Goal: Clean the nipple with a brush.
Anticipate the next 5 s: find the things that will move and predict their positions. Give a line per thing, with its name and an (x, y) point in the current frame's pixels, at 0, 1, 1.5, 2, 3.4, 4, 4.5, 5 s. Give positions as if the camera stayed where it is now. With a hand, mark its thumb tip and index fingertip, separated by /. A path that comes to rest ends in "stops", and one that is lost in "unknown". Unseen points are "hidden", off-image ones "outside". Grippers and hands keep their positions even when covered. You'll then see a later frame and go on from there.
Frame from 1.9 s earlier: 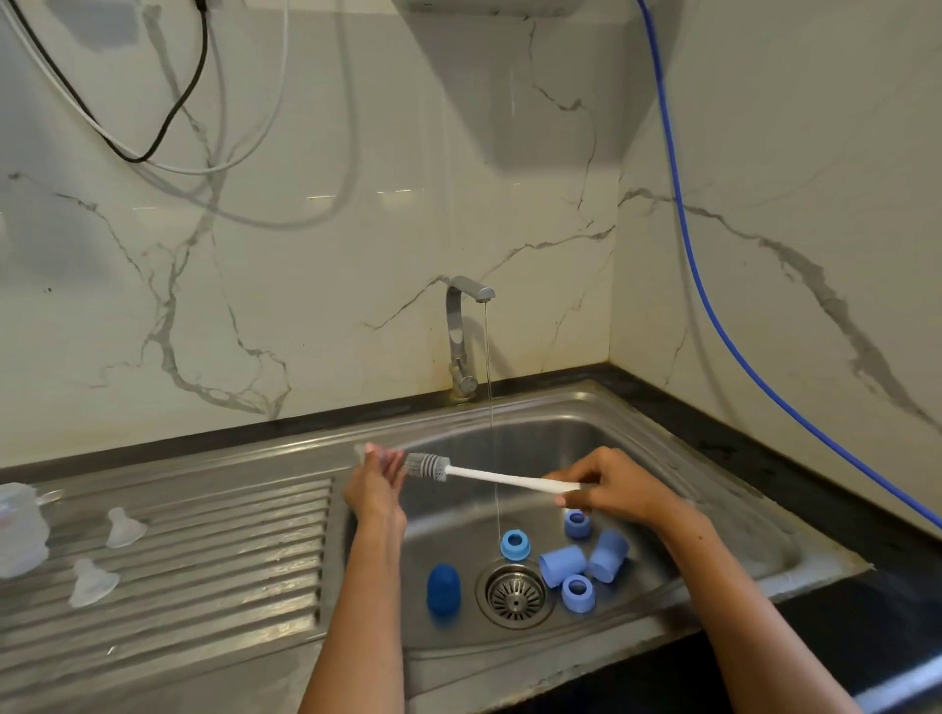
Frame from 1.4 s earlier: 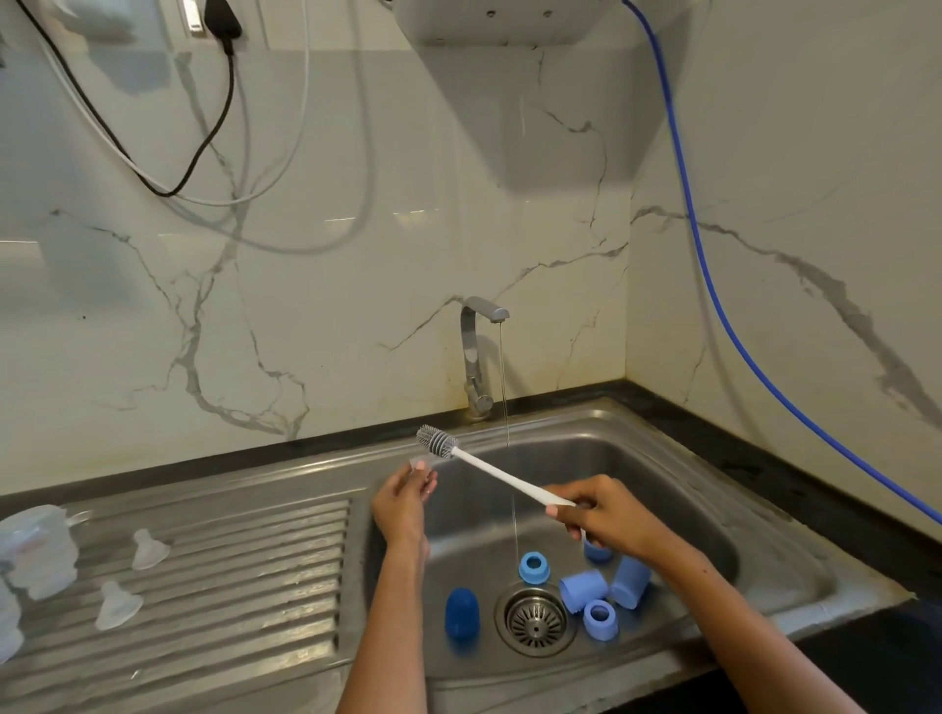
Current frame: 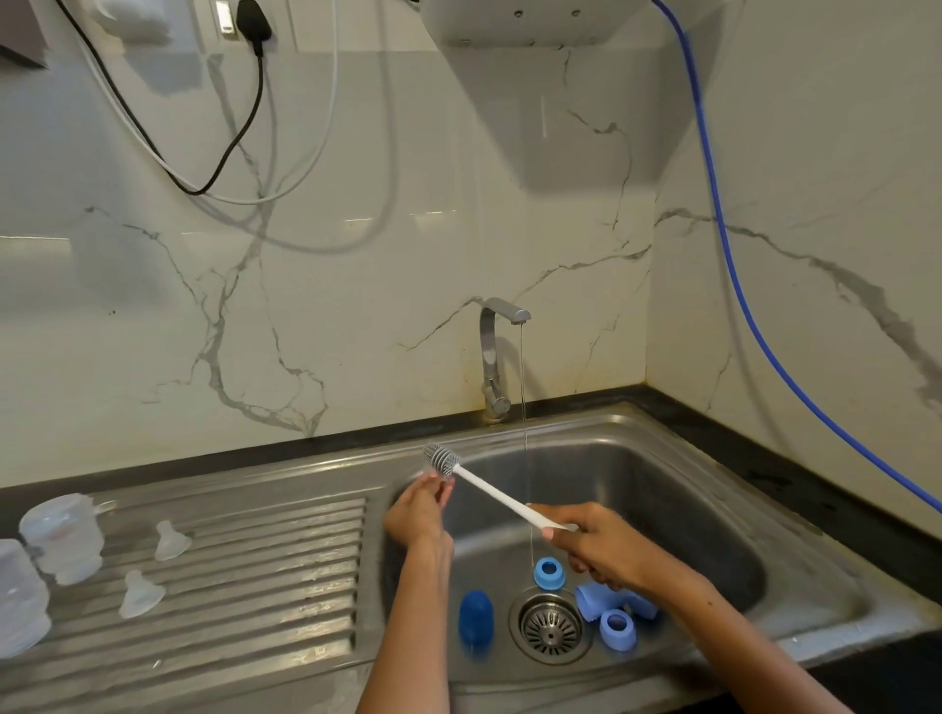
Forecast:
white bottle brush with grey bristles: (515, 505) (520, 502) (529, 512) (521, 511) (583, 483) (590, 483) (590, 485) (590, 495)
clear silicone bottle nipple: (437, 474) (431, 468) (438, 478) (426, 474) (483, 472) (531, 457) (529, 445) (525, 453)
left hand: (439, 474)/(434, 474) (441, 477)/(445, 475) (438, 485)/(435, 484) (434, 480)/(428, 479) (484, 477)/(475, 462) (534, 454)/(540, 451) (533, 443)/(541, 443) (522, 446)/(541, 444)
right hand: (544, 524)/(524, 500) (549, 520)/(530, 504) (557, 528)/(540, 518) (555, 530)/(533, 515) (602, 501)/(601, 515) (608, 496)/(605, 507) (606, 499)/(605, 506) (607, 506)/(610, 516)

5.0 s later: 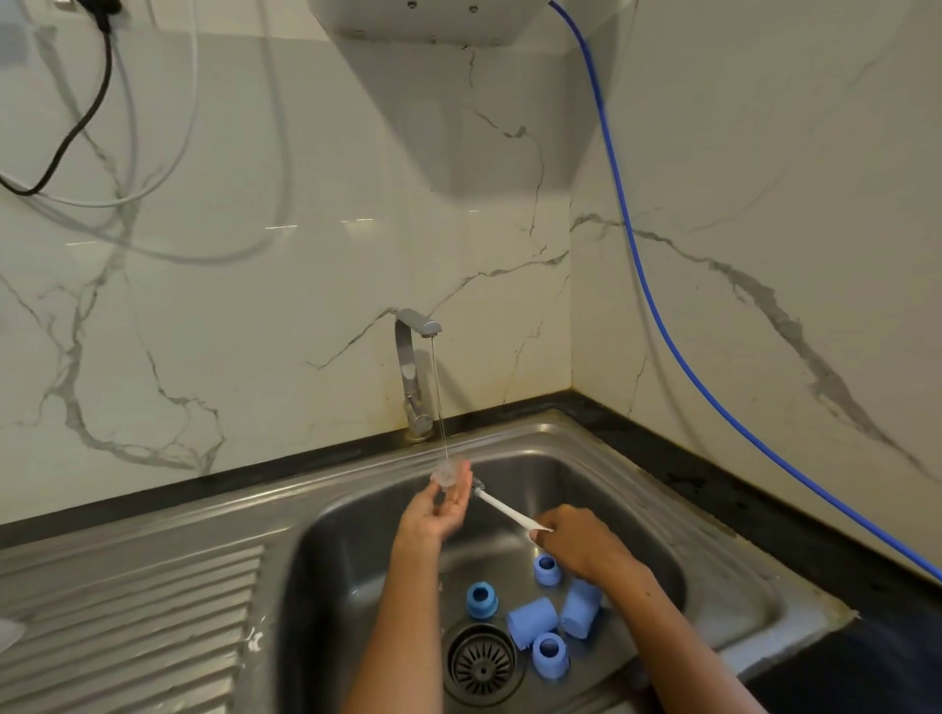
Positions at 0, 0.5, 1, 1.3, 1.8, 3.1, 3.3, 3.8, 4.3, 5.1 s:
white bottle brush with grey bristles: (514, 514) (515, 520) (505, 529) (487, 543) (481, 555) (473, 541) (430, 531) (338, 567) (337, 567) (467, 537)
clear silicone bottle nipple: (446, 474) (455, 475) (459, 481) (405, 554) (363, 618) (372, 566) (241, 592) outside outside outside
left hand: (442, 466)/(463, 462) (458, 471)/(456, 466) (462, 470)/(453, 466) (417, 540)/(409, 531) (375, 586)/(380, 581) (383, 541)/(385, 537) (275, 564)/(261, 561) outside outside outside
right hand: (530, 525)/(534, 534) (528, 530)/(534, 542) (522, 539)/(528, 555) (513, 555)/(507, 562) (505, 565)/(500, 569) (494, 554)/(494, 554) (445, 546)/(445, 545) (356, 586)/(356, 598) (354, 589)/(357, 588) (486, 556)/(489, 574)

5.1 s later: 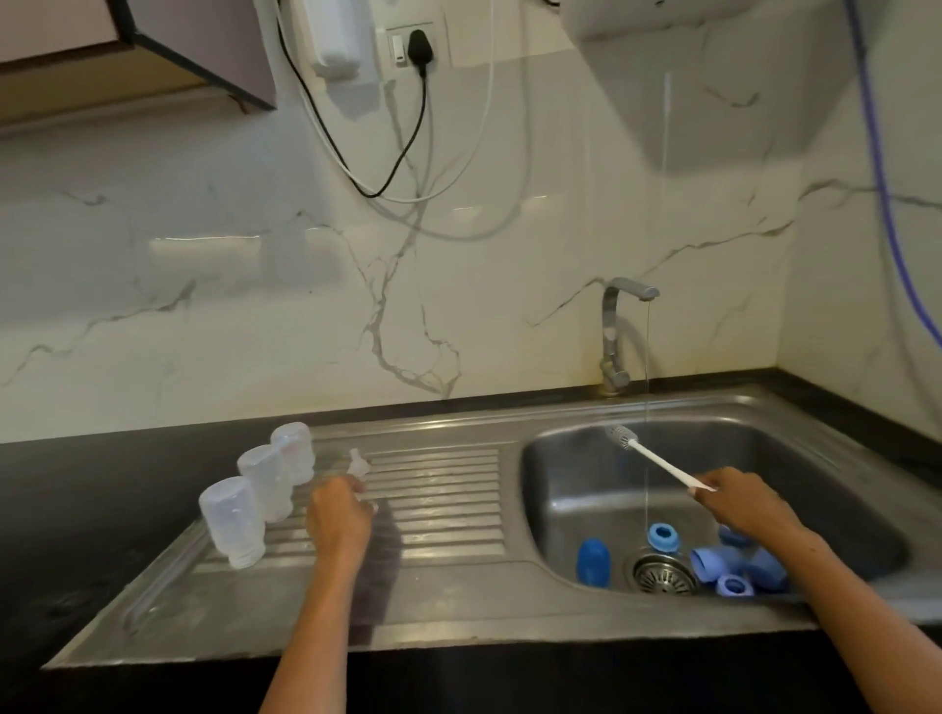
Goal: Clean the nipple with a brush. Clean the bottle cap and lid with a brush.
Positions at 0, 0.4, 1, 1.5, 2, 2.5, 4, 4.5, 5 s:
white bottle brush with grey bristles: (673, 470) (671, 468) (661, 482) (666, 476) (733, 466) (732, 467) (662, 469) (663, 468) (657, 464)
clear silicone bottle nipple: (365, 506) (333, 533) (335, 533) (316, 540) stops
bright blue bottle screw ring: (662, 537) (662, 537) (662, 537) (662, 537) (662, 537) (678, 529) (573, 440) (573, 437) (565, 431)
left hand: (369, 497)/(364, 488) (326, 524)/(328, 515) (346, 526)/(330, 523) (427, 464)/(424, 467) (657, 512)/(661, 498) (669, 525)/(665, 513) (580, 431)/(579, 447) (586, 428)/(583, 441) (565, 418)/(570, 429)
right hand: (691, 487)/(692, 502) (691, 485)/(691, 496) (687, 499)/(690, 518) (682, 486)/(689, 502) (759, 479)/(757, 487) (751, 476)/(751, 482) (671, 477)/(647, 449) stops

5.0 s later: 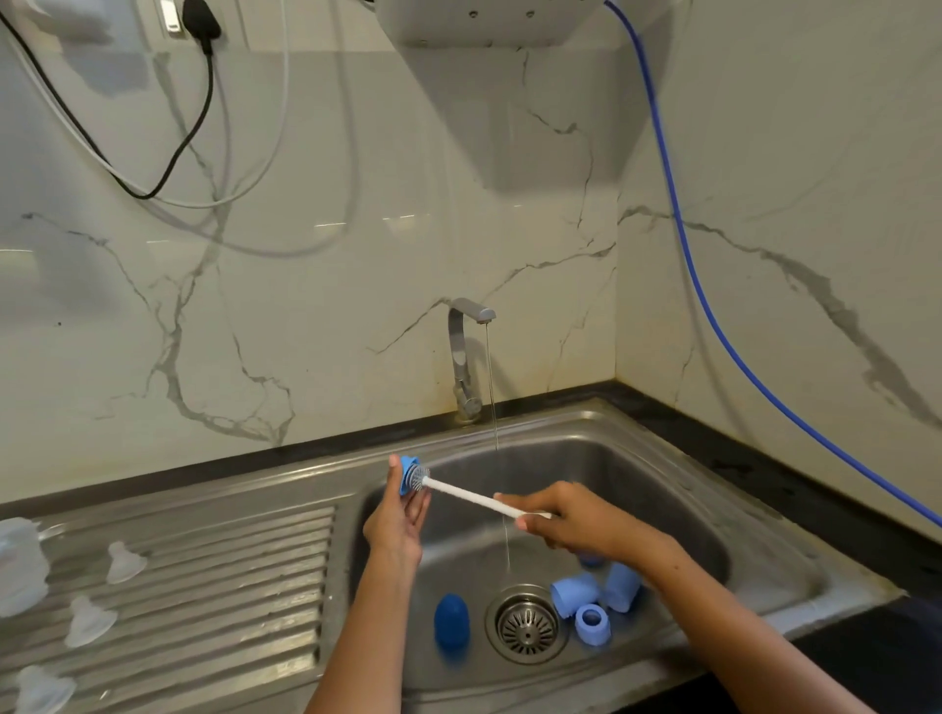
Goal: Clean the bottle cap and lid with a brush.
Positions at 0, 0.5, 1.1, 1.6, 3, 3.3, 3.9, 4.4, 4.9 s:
white bottle brush with grey bristles: (500, 506) (496, 504) (493, 510) (503, 506) (517, 504) (515, 487) (497, 481) (502, 485) (508, 488)
bright blue bottle screw ring: (409, 474) (414, 475) (417, 478) (414, 471) (409, 471) (419, 459) (443, 464) (416, 464) (424, 461)
left hand: (404, 462)/(413, 473) (405, 457)/(425, 469) (412, 460)/(430, 474) (405, 457)/(422, 469) (402, 459)/(414, 469) (418, 464)/(421, 465) (449, 463)/(441, 457) (421, 459)/(416, 459) (429, 463)/(421, 451)
right hand: (517, 519)/(493, 493) (512, 519)/(490, 500) (508, 517)/(486, 497) (521, 511)/(500, 498) (537, 514)/(521, 509) (537, 501)/(518, 482) (519, 498)/(501, 478) (526, 497)/(508, 483) (526, 494)/(510, 481)

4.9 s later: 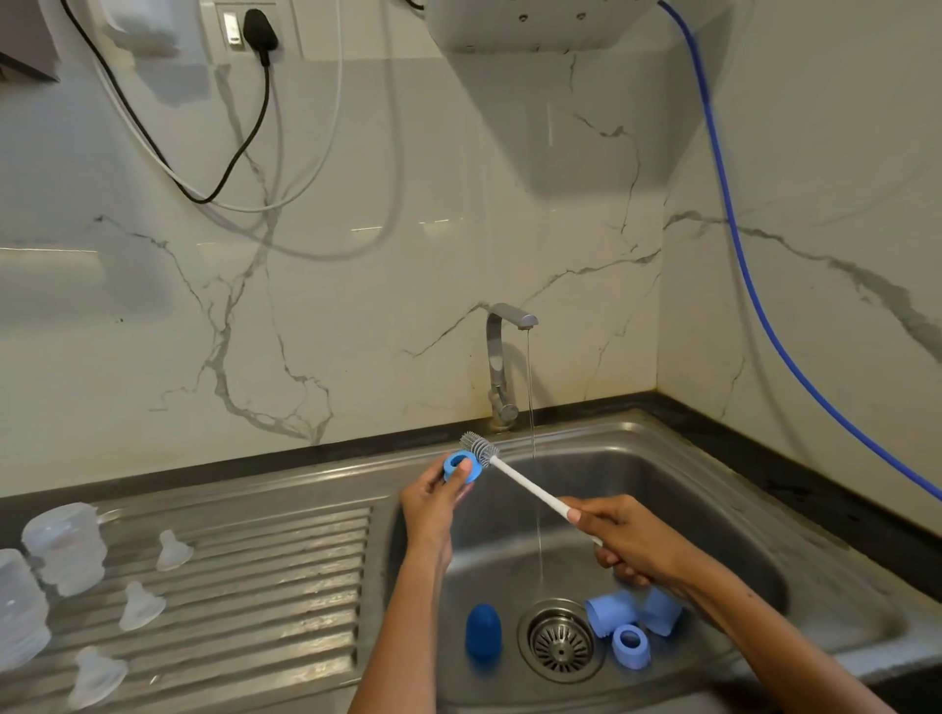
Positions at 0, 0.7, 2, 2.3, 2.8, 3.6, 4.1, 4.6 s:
white bottle brush with grey bristles: (549, 499) (547, 502) (534, 503) (540, 493) (533, 488) (517, 507) (533, 510) (553, 499)
bright blue bottle screw ring: (462, 467) (461, 476) (451, 471) (457, 456) (452, 455) (443, 470) (445, 466) (432, 483)
left hand: (467, 469)/(459, 456) (474, 485)/(457, 462) (440, 467)/(444, 458) (465, 472)/(448, 451) (463, 461)/(452, 448) (434, 455)/(447, 463) (438, 458)/(451, 462) (431, 465)/(441, 468)
right hand: (569, 507)/(551, 493) (569, 514)/(553, 506) (555, 513)/(542, 496) (562, 506)/(544, 488) (554, 504)/(535, 483) (540, 524)/(520, 499) (553, 520)/(534, 495) (573, 509)/(558, 505)

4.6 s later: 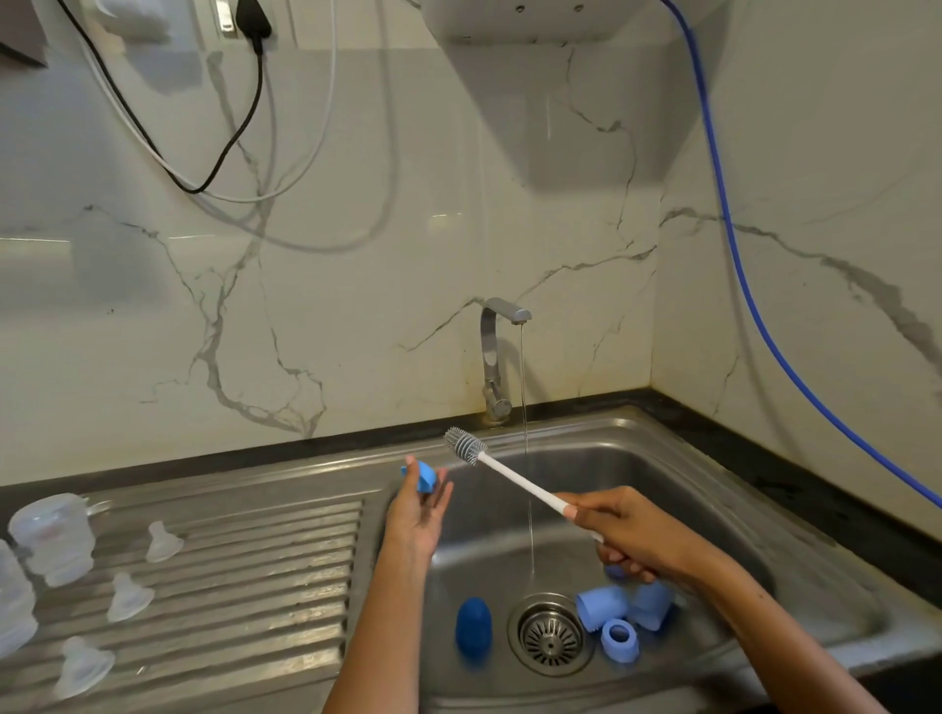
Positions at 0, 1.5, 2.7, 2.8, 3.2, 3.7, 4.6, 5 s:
white bottle brush with grey bristles: (542, 493) (538, 510) (607, 489) (604, 494) (605, 492) (605, 496) (604, 505) (603, 507)
bright blue bottle screw ring: (422, 477) (443, 473) (521, 448) (521, 471) (529, 457) (528, 445) (543, 462) (524, 460)
left hand: (422, 459)/(432, 462) (443, 460)/(452, 459) (514, 454)/(527, 454) (518, 462)/(528, 459) (524, 457)/(540, 455) (523, 447)/(534, 443) (537, 464)/(547, 463) (520, 453)/(528, 459)
right hand: (562, 503)/(547, 499) (554, 524)/(534, 509) (623, 500)/(618, 506) (621, 503)/(618, 511) (622, 503)/(618, 511) (623, 507)/(624, 521) (621, 510)/(621, 525) (619, 514)/(618, 529)

